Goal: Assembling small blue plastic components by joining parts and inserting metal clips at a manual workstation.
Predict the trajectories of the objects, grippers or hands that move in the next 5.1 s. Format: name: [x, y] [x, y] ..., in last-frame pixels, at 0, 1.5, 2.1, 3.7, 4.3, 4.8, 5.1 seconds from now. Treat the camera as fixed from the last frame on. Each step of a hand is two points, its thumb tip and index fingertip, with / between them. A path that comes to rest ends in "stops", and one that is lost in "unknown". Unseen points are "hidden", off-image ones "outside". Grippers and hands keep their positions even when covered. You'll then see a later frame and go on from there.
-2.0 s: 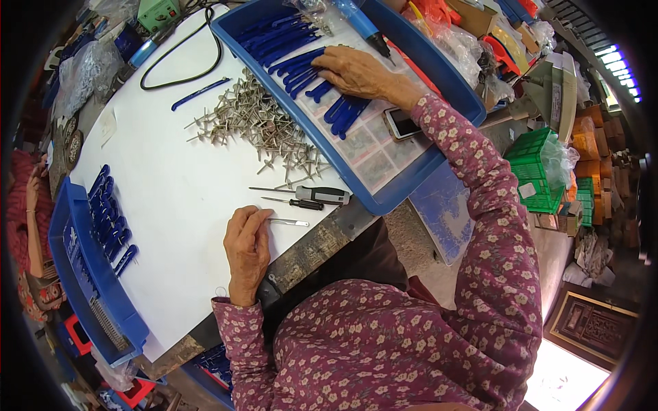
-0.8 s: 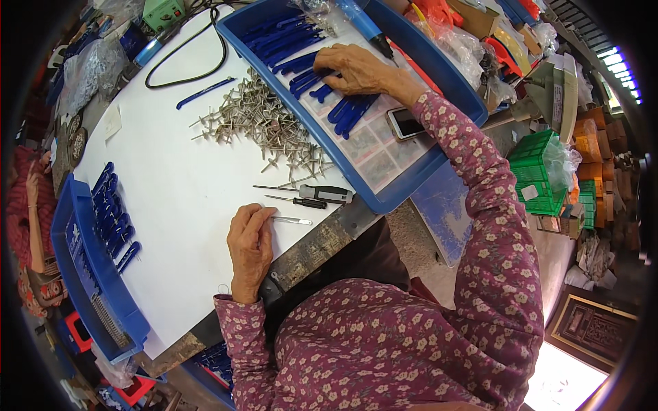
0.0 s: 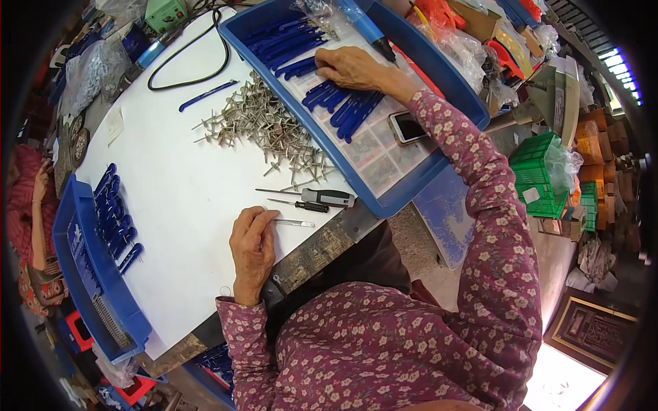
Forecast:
few blue plastic strips: [299, 68] [299, 69] [299, 69] [299, 69] [320, 84] stops
right hand: [320, 73]/[325, 66] [312, 67]/[303, 57] [312, 69]/[298, 51] [311, 75]/[297, 59] [340, 75]/[326, 72] [297, 57]/[283, 37] [297, 56]/[284, 42]

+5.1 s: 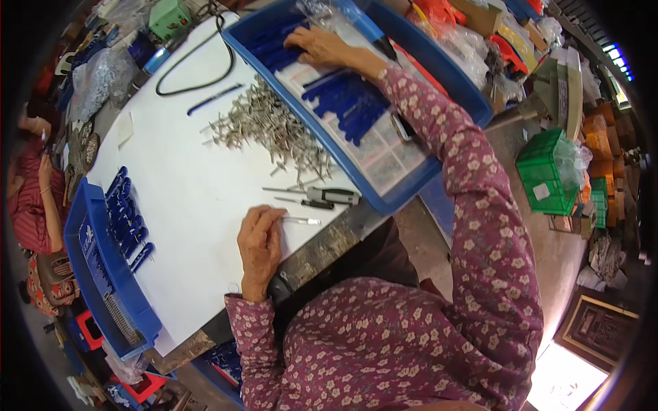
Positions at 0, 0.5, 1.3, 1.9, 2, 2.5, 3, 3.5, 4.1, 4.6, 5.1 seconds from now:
blue plastic strip: hidden hidden [289, 62] [294, 63] [286, 64] [297, 63] [309, 71] [303, 74] [303, 74] hidden hidden
pair of blue plastic strips: hidden hidden hidden hidden hidden hidden hidden [280, 61] [279, 62] [299, 71] [319, 84]
left hand: [274, 223]/[279, 212] [275, 229]/[279, 218] outside [241, 328]/[220, 303] unknown
right hand: [298, 58]/[283, 45] [297, 58]/[284, 46] [300, 58]/[291, 47] [304, 59]/[296, 50] [297, 58]/[288, 51] [316, 57]/[302, 52] [333, 60]/[318, 60] [289, 62]/[278, 57] [286, 64]/[277, 55] [301, 72]/[293, 64] [317, 74]/[307, 78]

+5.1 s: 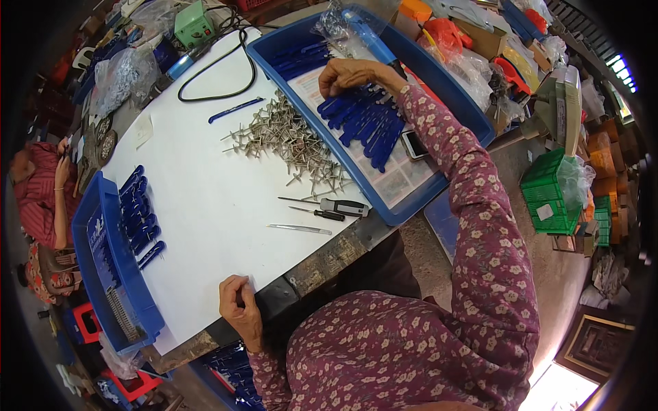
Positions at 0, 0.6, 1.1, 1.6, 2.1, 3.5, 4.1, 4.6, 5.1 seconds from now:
pair of blue plastic strips: hidden [292, 73] [295, 70] [297, 73] [312, 80] [325, 88] stops
blue plastic strip: hidden hidden hidden hidden hidden [294, 67] [298, 71] [315, 75] [325, 83]
right hand: [333, 94]/[324, 97] [310, 69]/[300, 61] [315, 70]/[308, 64] [314, 75]/[308, 67] [332, 77]/[325, 69] [310, 59]/[300, 51] [314, 66]/[308, 63] [335, 68]/[314, 67] [344, 66]/[323, 69]

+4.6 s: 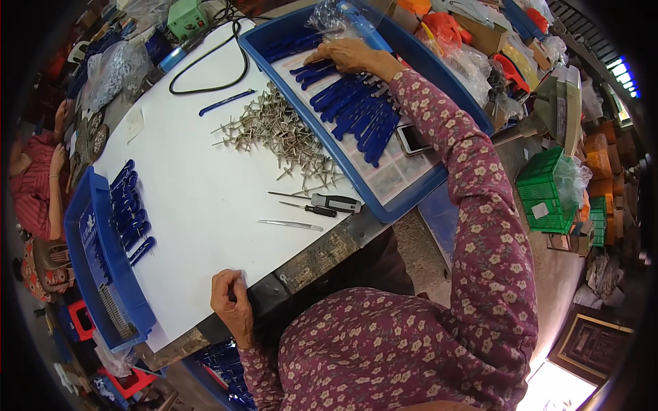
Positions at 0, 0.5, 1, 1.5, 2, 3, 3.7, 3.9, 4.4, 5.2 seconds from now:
clear plastic bag: [334, 18] [334, 18] [339, 10] stops
blue plastic strip: [311, 67] [320, 75] [322, 75] [322, 75] [322, 75] [322, 75] [322, 75] [322, 75] hidden hidden
blue plastic strip: hidden hidden hidden hidden [287, 57] [296, 63] [302, 68] stops
right hand: [332, 60]/[310, 59] [340, 58]/[319, 61] [321, 35]/[317, 33] [325, 38]/[319, 33] [304, 52]/[299, 49] [316, 57]/[307, 49] [319, 57]/[312, 52] [321, 56]/[311, 51] [300, 41]/[291, 34] [295, 37]/[290, 32]

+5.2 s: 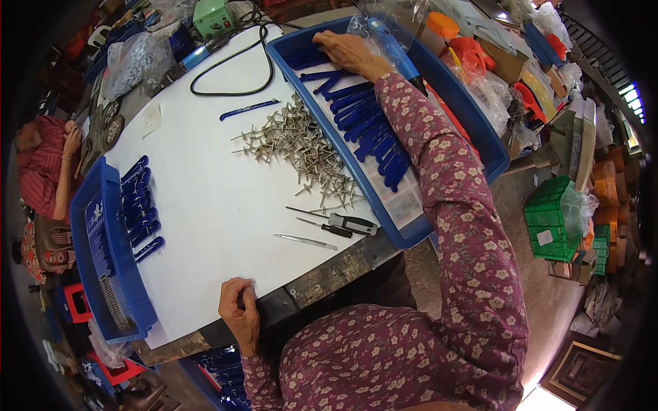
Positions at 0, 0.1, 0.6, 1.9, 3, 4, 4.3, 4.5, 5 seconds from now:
right hand: [321, 49]/[316, 43] [325, 43]/[320, 36] [314, 75]/[317, 70] [324, 60]/[322, 52] [330, 60]/[320, 50] [331, 62]/[319, 49] [331, 63]/[323, 51] stops

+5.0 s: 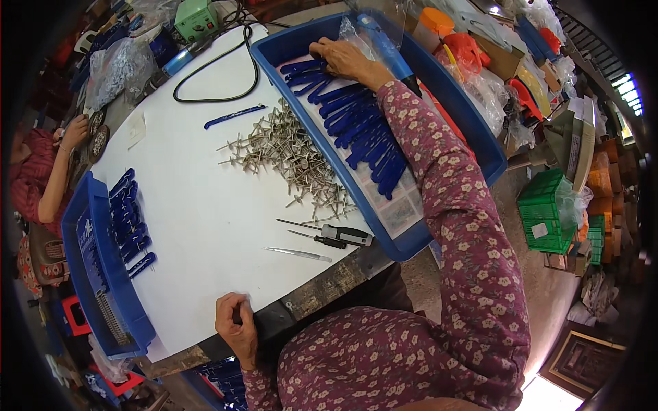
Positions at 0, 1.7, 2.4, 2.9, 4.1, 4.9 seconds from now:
left hand: [244, 303]/[244, 300] [245, 302]/[244, 300] [245, 297]/[244, 294] [238, 304]/[233, 300] [122, 275]/[117, 269] [127, 281]/[126, 277]
right hand: [326, 63]/[315, 52] [312, 58]/[305, 51] [319, 50]/[305, 41] [257, 183]/[240, 185] [269, 280]/[253, 282] [277, 280]/[257, 279]

